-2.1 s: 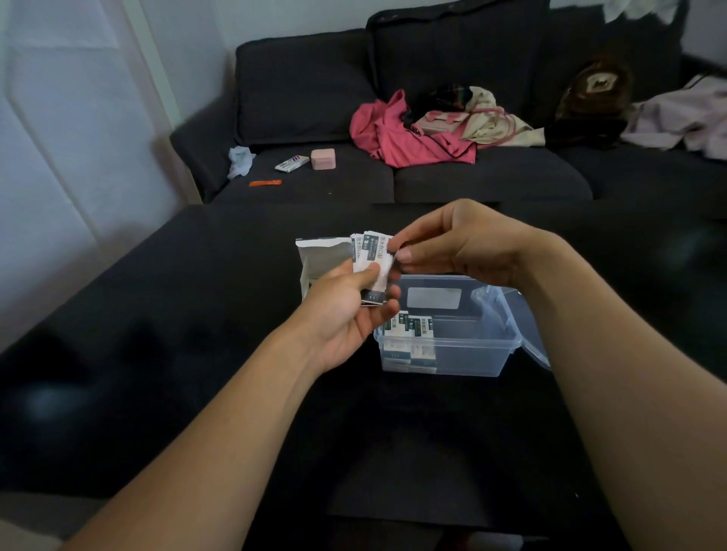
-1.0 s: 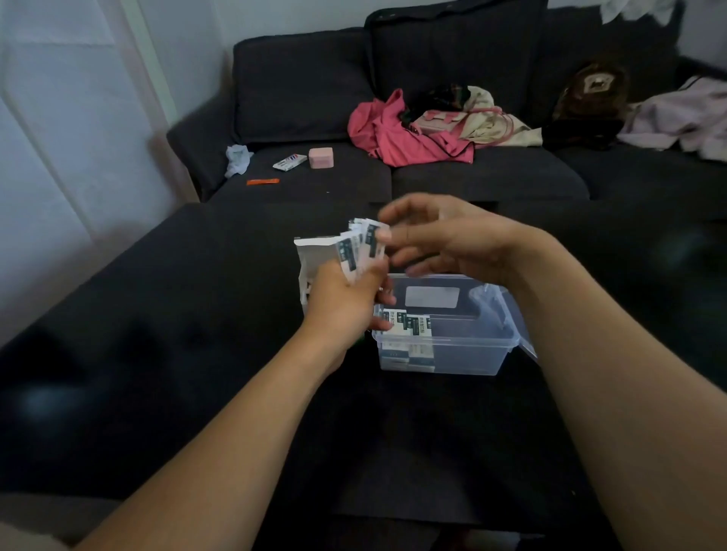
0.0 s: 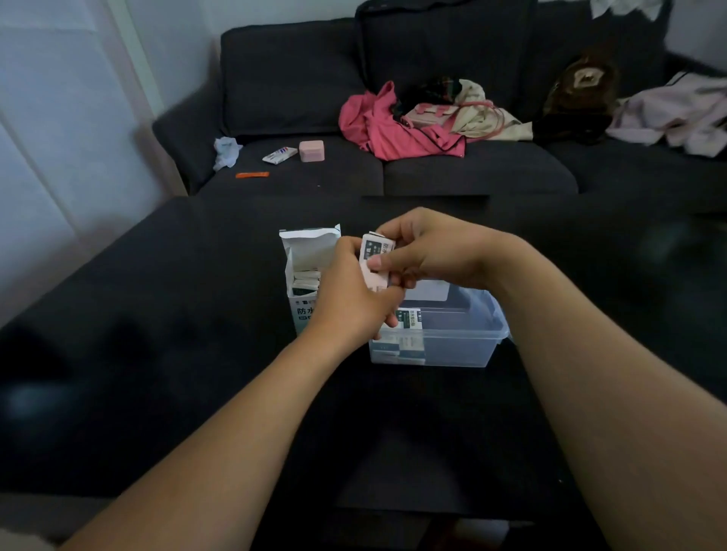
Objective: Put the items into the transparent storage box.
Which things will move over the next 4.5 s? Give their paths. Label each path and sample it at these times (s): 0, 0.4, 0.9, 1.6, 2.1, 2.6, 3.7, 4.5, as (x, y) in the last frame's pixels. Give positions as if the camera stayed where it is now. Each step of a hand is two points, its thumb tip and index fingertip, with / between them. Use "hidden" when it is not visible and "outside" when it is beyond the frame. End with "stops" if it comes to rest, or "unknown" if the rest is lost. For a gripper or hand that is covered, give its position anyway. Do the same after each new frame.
stack of wrapped bandages: (376, 261) (423, 284) (412, 326) stops
stack of wrapped bandages: hidden hidden hidden hidden hidden hidden (319, 282) (328, 259)
left hand: (397, 279)/(376, 252) (406, 293)/(389, 280) (396, 367)/(390, 312) (398, 360)/(381, 329) (284, 246)/(266, 238) (306, 285)/(309, 281) (309, 274)/(303, 284) (323, 266)/(307, 232)
right hand: (376, 266)/(373, 272) (426, 275)/(421, 282) (409, 320)/(405, 316) (421, 346)/(410, 323) (323, 265)/(318, 263) (321, 288)/(321, 286) (333, 272)/(334, 276) (337, 234)/(337, 241)

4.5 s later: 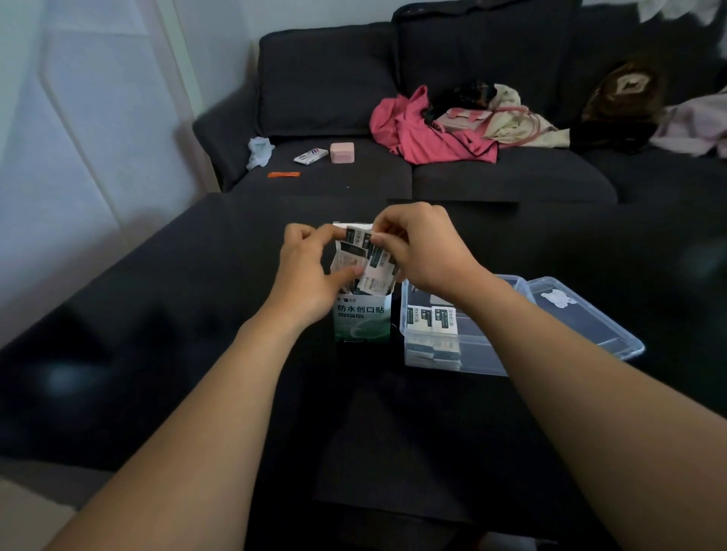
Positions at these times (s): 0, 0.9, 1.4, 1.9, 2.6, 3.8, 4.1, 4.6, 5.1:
stack of wrapped bandages: (363, 259) (360, 252) (352, 228) (325, 223) (394, 242) (380, 258) (397, 255) (388, 251) (433, 276)
left hand: (358, 266)/(344, 232) (349, 234)/(346, 234) (330, 213)/(336, 209) (293, 211)/(311, 199) (416, 253)/(411, 252) (401, 251)/(390, 246) (396, 219)/(390, 237) (414, 225)/(433, 246) (429, 275)/(457, 274)
right hand: (375, 235)/(374, 242) (385, 249)/(382, 224) (423, 204)/(422, 187) (362, 235)/(368, 224) (381, 187)/(384, 157) (398, 223)/(394, 262) (402, 242)/(398, 253) (447, 221)/(433, 214) (401, 238)/(402, 250)

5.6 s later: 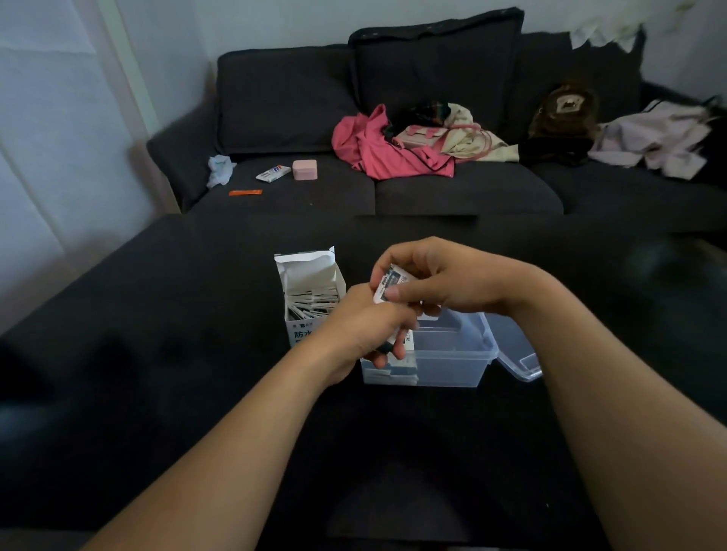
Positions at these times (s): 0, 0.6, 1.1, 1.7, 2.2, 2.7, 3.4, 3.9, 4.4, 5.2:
stack of wrapped bandages: (391, 295) (400, 295) (438, 339) (429, 351) (428, 355) hidden hidden hidden hidden (435, 355)
stack of wrapped bandages: hidden hidden hidden hidden hidden hidden hidden (320, 306) (320, 282) (342, 270)
left hand: (412, 323)/(414, 316) (420, 322)/(408, 295) (395, 357)/(387, 331) (394, 363)/(390, 342) (401, 365)/(393, 326) (298, 288)/(288, 293) (309, 302)/(301, 292) (304, 296)/(300, 289) (316, 299)/(298, 270) (328, 245)/(326, 239)
right hand: (391, 292)/(376, 289) (406, 293)/(389, 285) (442, 335)/(426, 334) (430, 351)/(419, 330) (425, 348)/(419, 326) (311, 290)/(302, 292) (321, 303)/(308, 308) (334, 293)/(322, 296) (335, 263)/(321, 263) (351, 237)/(346, 243)

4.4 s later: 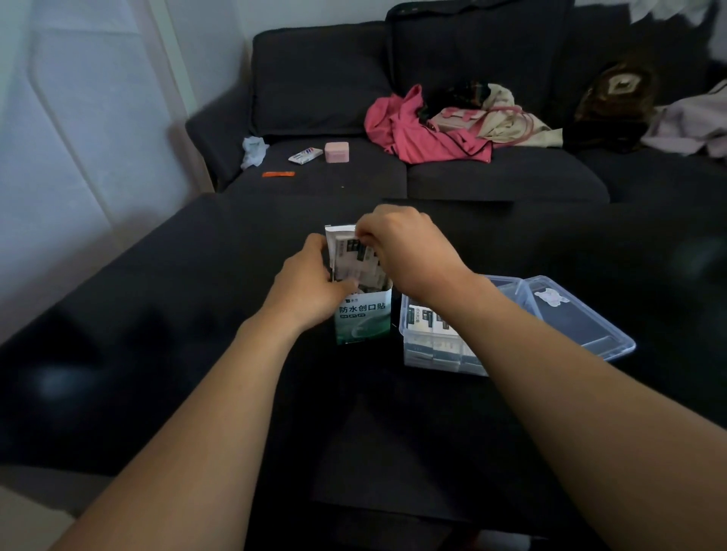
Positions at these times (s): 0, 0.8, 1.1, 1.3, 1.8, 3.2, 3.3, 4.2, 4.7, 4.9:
stack of wrapped bandages: (361, 261) (390, 248) (403, 257) (419, 263) (487, 258) (468, 258) (466, 258) (518, 263) (518, 336) (517, 344)
stack of wrapped bandages: hidden hidden hidden hidden (443, 275) (439, 250) (435, 250) (432, 258) (447, 256) (447, 257)
left hand: (356, 278)/(338, 248) (375, 223)/(372, 216) (389, 238)/(407, 245) (399, 247)/(436, 261) (442, 268)/(475, 276) (442, 253)/(457, 252) (441, 257)/(450, 248) (424, 263)/(428, 257) (436, 264)/(435, 260) (438, 266)/(436, 261)
right hand: (377, 243)/(363, 242) (398, 215)/(393, 221) (408, 228)/(401, 231) (420, 233)/(414, 228) (483, 232)/(474, 231) (449, 234)/(452, 228) (447, 232)/(454, 227) (513, 240)/(506, 247) (503, 322)/(496, 298) (497, 303)/(490, 286)

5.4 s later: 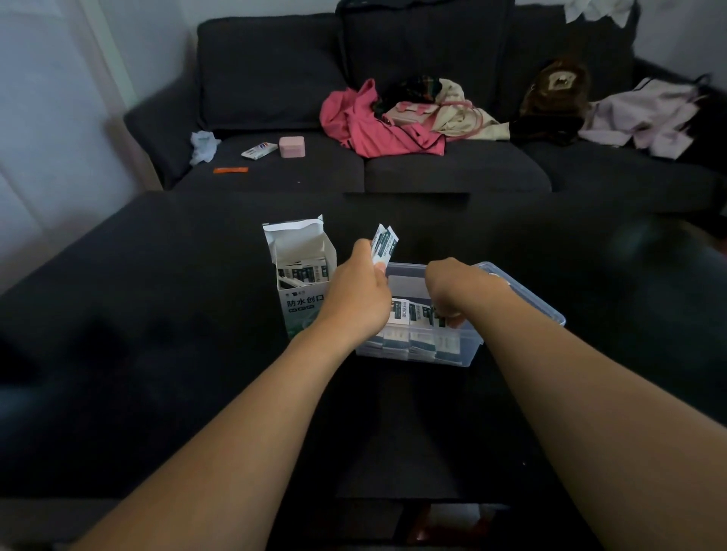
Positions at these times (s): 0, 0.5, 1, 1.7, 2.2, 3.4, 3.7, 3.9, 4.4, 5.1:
stack of wrapped bandages: (383, 249) (374, 253) (387, 255) (459, 277) (459, 319) (455, 332) stops
left hand: (382, 258)/(381, 252) (372, 253)/(377, 246) (372, 240)/(402, 247) (441, 276)/(432, 279) (458, 342)/(413, 348) (459, 343)/(425, 348) (325, 219)/(316, 203) (281, 258)/(247, 251) (275, 244)/(280, 266) (281, 242)/(285, 266)
right hand: (434, 307)/(431, 286) (436, 296)/(433, 281) (402, 241)/(385, 233) (461, 260)/(451, 259) (454, 316)/(445, 297) (437, 310)/(426, 281) (374, 251)/(367, 247) (326, 260)/(312, 255) (300, 280)/(303, 258) (311, 269)/(309, 266)

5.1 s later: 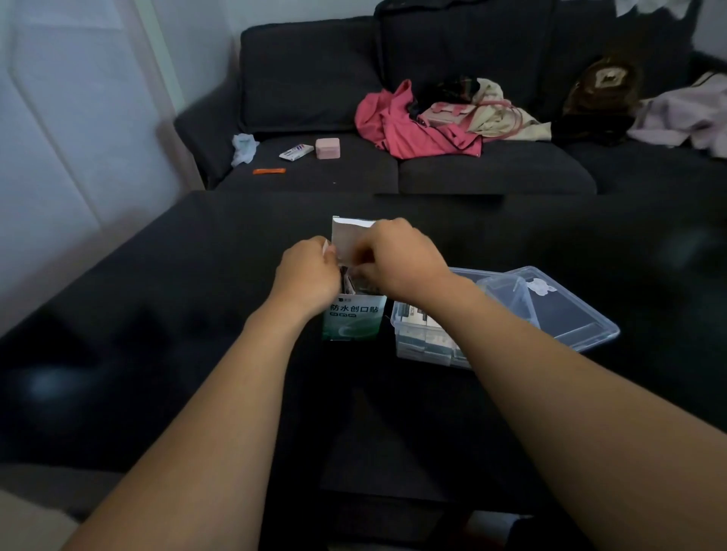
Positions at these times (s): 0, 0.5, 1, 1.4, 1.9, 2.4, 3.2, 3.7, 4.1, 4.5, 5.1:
stack of wrapped bandages: (359, 278) (359, 248) (394, 238) (403, 273) (401, 274) (408, 276) (423, 276) (424, 290) (423, 284) (429, 267) (438, 265)
left hand: (328, 241)/(332, 264) (323, 242)/(320, 261) (301, 192)/(301, 215) (389, 214)/(420, 258) (400, 234)/(437, 271) (399, 246)/(424, 276) (440, 243)/(451, 260) (453, 280)/(457, 292) (447, 264)/(456, 280) (414, 233)/(456, 277) (414, 228)/(452, 274)
right hand: (357, 268)/(355, 266) (368, 220)/(370, 226) (421, 219)/(418, 221) (411, 242)/(407, 245) (422, 248)/(408, 228) (428, 255)/(425, 253) (405, 220)/(401, 224) (406, 239)/(400, 255) (413, 237)/(402, 247) (439, 247)/(428, 242) (444, 251)/(438, 254)

